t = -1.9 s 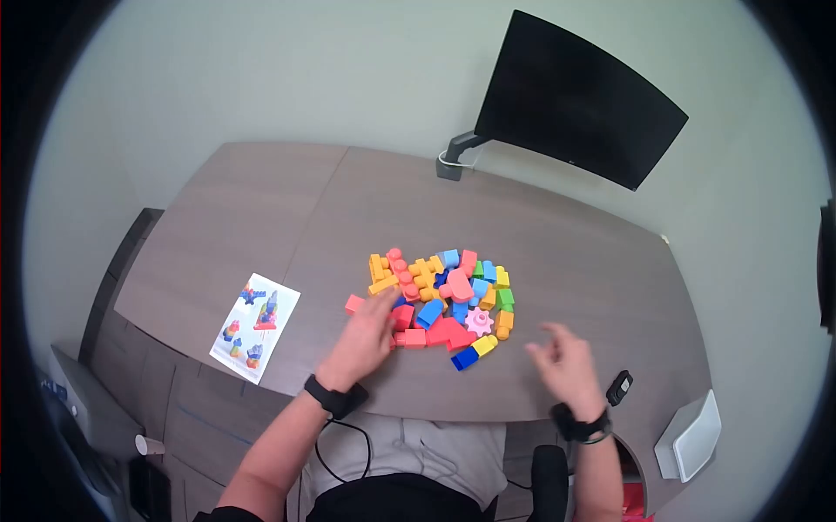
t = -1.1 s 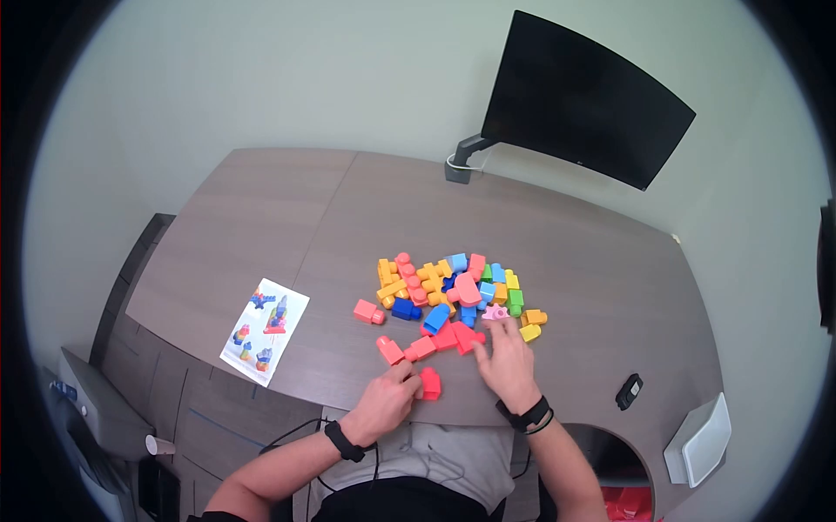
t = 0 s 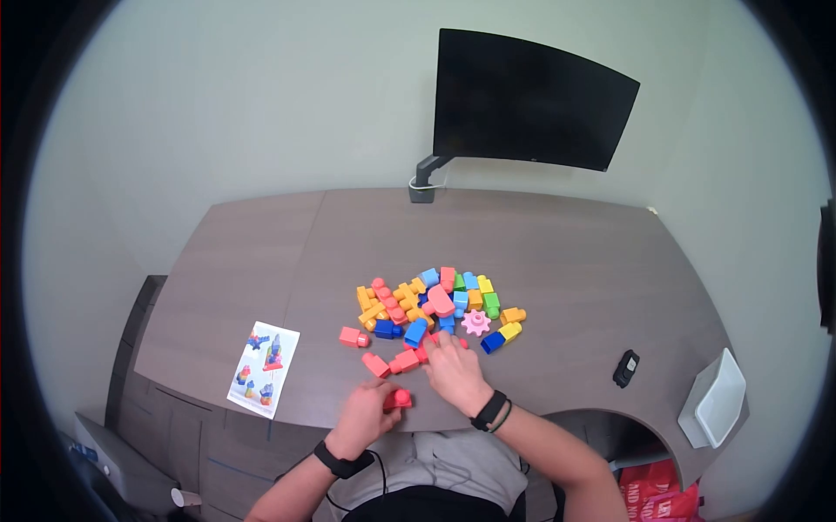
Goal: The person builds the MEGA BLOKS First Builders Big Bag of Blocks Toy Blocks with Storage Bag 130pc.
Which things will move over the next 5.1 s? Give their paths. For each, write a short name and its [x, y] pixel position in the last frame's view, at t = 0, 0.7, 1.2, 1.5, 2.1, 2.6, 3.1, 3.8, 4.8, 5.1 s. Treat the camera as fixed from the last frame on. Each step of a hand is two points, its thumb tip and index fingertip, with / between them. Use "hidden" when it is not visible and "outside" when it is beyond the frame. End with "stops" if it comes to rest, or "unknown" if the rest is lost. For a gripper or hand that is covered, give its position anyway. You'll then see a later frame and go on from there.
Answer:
red sloped block: [400, 398] [395, 386] [392, 388] [392, 388] [390, 393] [390, 393] [383, 393] [387, 389] [378, 394] [378, 394]
red two-stud block: [428, 347] [439, 357] [428, 390] [412, 388] stops
red sloped block: [461, 343] [461, 343] [461, 343] [461, 343] [453, 360] [460, 387] [460, 394] [448, 377] [446, 407] [446, 407]
left hand: [398, 412]/[399, 393] [391, 398]/[399, 366] [387, 401]/[394, 381] [390, 402]/[396, 379] [412, 411]/[398, 380] [402, 399]/[400, 380] [393, 409]/[392, 376] [396, 402]/[394, 379] [396, 401]/[388, 367] [400, 402]/[394, 371]
right hand: [425, 367]/[432, 350] [443, 375]/[438, 352] [440, 389]/[434, 376] [419, 394]/[415, 382] [463, 368]/[457, 346] [462, 400]/[470, 374] [469, 392]/[484, 384] [449, 382]/[446, 370] [444, 379]/[441, 357] [402, 329]/[413, 317]

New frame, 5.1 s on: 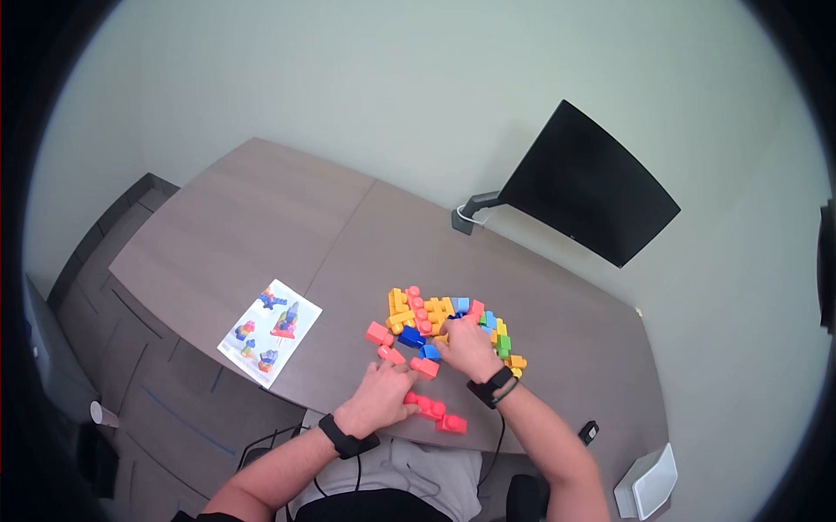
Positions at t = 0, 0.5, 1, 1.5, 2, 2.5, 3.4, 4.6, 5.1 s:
red sloped block: [411, 399] [411, 399] [404, 396] hidden hidden hidden [393, 402] stops
red sloped block: [452, 424] [452, 424] [451, 424] hidden hidden hidden [468, 418] stops
long coral four-stud block: [419, 309] [422, 303] [442, 401] [434, 413] stops
long orange four-stud block: [436, 317] [436, 317] [436, 317] [436, 317] [436, 317] [436, 317] [436, 317] [437, 293] [442, 310]
coral single-stud block: [425, 368] [425, 368] [425, 368] [425, 368] [425, 368] [425, 368] [425, 368] [425, 368] [383, 351]
coral single-stud block: [391, 355] [391, 355] [391, 355] [391, 355] [391, 355] [391, 355] [391, 355] [382, 322] [381, 314]
blue single-stud block: [430, 352] [430, 352] [430, 352] [430, 352] [430, 352] [430, 352] [430, 352] [433, 331] [431, 332]
coral rounded block: [466, 328] [466, 328] [466, 328] [466, 328] [466, 328] [466, 328] [466, 328] [476, 304] [481, 303]
left hand: [415, 409]/[418, 379] [415, 398]/[414, 362] [424, 406]/[425, 370] [411, 417]/[414, 397] [412, 415]/[410, 395] [409, 416]/[409, 395] [428, 385]/[425, 360] [384, 338]/[388, 319] [380, 359]/[383, 339]
right hand: [433, 343]/[444, 336] [433, 315]/[440, 308] [462, 415]/[465, 400] [454, 431]/[455, 413] [456, 420]/[457, 402] [453, 421]/[457, 402] [484, 402]/[491, 387] [449, 319]/[449, 309] [457, 326]/[459, 316]

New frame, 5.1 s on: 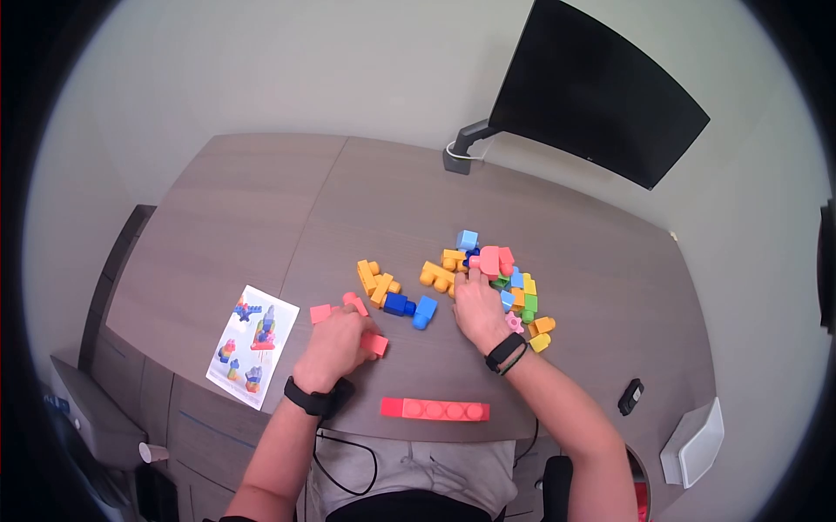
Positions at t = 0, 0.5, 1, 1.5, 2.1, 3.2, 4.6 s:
long orange four-stud block: [440, 278] [452, 339] [452, 359] [452, 359] [445, 364] [451, 378] [451, 378]
coral single-stud block: [375, 345] [391, 334] [411, 348] [422, 346] [419, 351] hidden [419, 357]
coral single-stud block: [506, 260] [506, 260] [508, 260] [484, 290] [472, 366] hidden [481, 373]
coral single-stud block: [321, 313] [321, 313] [321, 313] [321, 313] [321, 313] [429, 347] [440, 361]
coral single-stud block: [355, 304] [355, 304] [355, 304] [355, 304] [355, 304] [355, 304] [456, 348]
coral rounded block: [487, 261] [478, 288] stops
left hand: [372, 355]/[371, 330] [396, 347]/[403, 319] [411, 361]/[419, 337] [421, 354]/[430, 336] [416, 364]/[420, 345] [431, 366]/[430, 330] [439, 377]/[452, 316]
right hand: [464, 293]/[463, 281] [468, 357]/[468, 337] [501, 277]/[514, 272] [499, 301]/[503, 287] [480, 372]/[482, 358] [432, 363]/[435, 329] [456, 366]/[463, 336]

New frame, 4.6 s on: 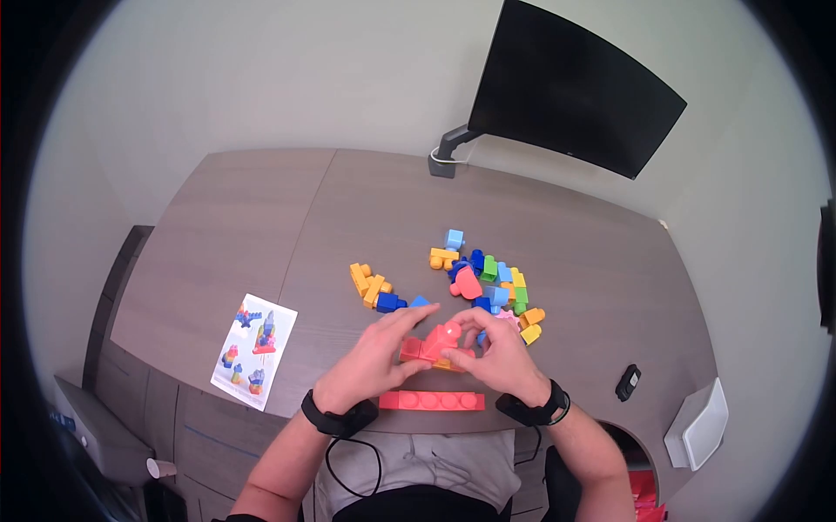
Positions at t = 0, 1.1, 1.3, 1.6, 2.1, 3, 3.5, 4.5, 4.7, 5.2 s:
coral single-stud block: [410, 348] hidden hidden [412, 360] [406, 375] [410, 374] stops
coral single-stud block: [465, 356] [466, 361] [466, 362] [468, 366] [459, 377] [462, 382] stops
coral single-stud block: [428, 350] [416, 357] [416, 357] [431, 365] [423, 375] [429, 378] stops
coral single-stud block: [444, 338] [436, 358] [435, 358] [451, 364] [441, 375] stops
left hand: [429, 365]/[437, 306] [423, 372]/[425, 350] [421, 372]/[423, 349] [419, 378]/[419, 355] [409, 426]/[416, 358] [411, 410]/[432, 370] [411, 401]/[427, 359] [408, 401]/[409, 370] [408, 404]/[407, 368] [385, 397]/[394, 338]
right hand: [445, 355]/[450, 326] [452, 373]/[452, 352] [450, 375]/[452, 353] [447, 382]/[450, 358] [451, 424]/[454, 357] [452, 411]/[452, 368] [449, 407]/[445, 361] [451, 412]/[451, 368] stops

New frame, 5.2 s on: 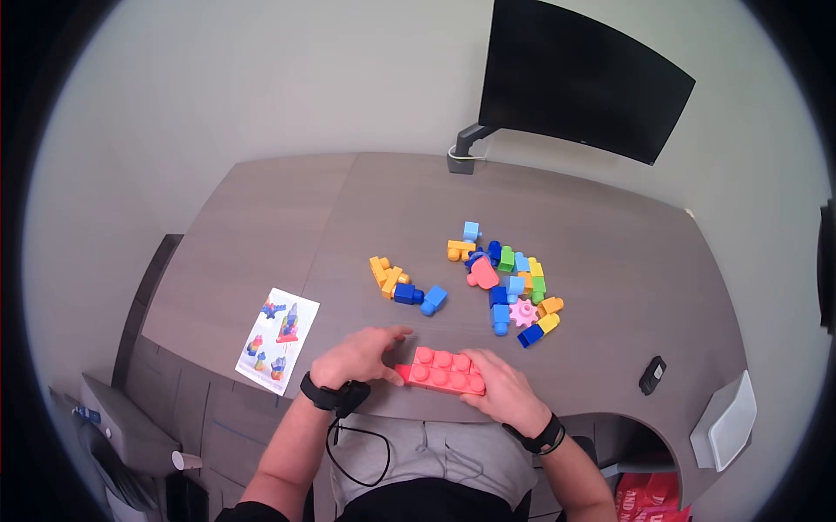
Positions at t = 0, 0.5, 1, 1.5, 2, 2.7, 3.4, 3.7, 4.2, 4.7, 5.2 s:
long coral four-stud block: [447, 378] [450, 379] [451, 378] [450, 379] [459, 383] [452, 386] [453, 386] [463, 386] [457, 393] hidden hidden
orange two-stud block: [395, 281] [395, 281] [380, 316] [395, 324] [443, 365] [444, 373] [442, 372] [445, 381] [444, 373] stops
orange two-stud block: [379, 270] [379, 270] [379, 270] [379, 270] [379, 270] [379, 270] [375, 307] [451, 341] [467, 375] stops
left hand: [397, 382]/[409, 326] [376, 329]/[385, 280] [375, 356]/[375, 314] [398, 346]/[405, 303] [433, 385]/[454, 352] [392, 324]/[380, 266] [379, 324]/[376, 289] [459, 365]/[448, 320] [429, 399]/[448, 348] [447, 399]/[454, 356] [442, 399]/[451, 356]
right hand: [464, 396]/[464, 351] [464, 397]/[472, 352] [464, 396]/[472, 353] [465, 398]/[473, 353] [464, 398]/[471, 354] [468, 402]/[472, 359] [465, 404]/[474, 354] [464, 391]/[483, 334] [467, 397]/[471, 365] stops

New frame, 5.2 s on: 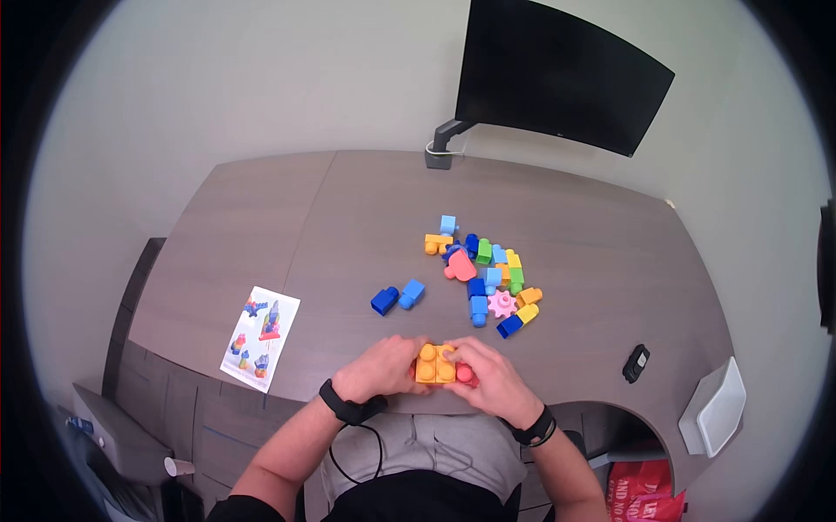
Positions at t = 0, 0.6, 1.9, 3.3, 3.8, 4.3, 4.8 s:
coral single-stud block: hidden hidden [460, 357] [451, 350] stops
orange two-stud block: [426, 364] [425, 362] [425, 360] [413, 355] stops
orange two-stud block: [445, 364] [441, 362] [445, 361] [429, 356] [424, 351] stops
orange two-stud block: [438, 243] [438, 243] [438, 243] [438, 243] [431, 244] [419, 255] [419, 266]
left hand: [424, 391]/[430, 348] [426, 389]/[431, 346] [417, 383]/[428, 330] [410, 378]/[418, 337] stops
right hand: [447, 385]/[450, 357] [447, 385]/[448, 358] [450, 382]/[448, 347] [484, 320]/[497, 298] [440, 257]/[442, 241] [439, 265]/[432, 253] [427, 277]/[428, 260]

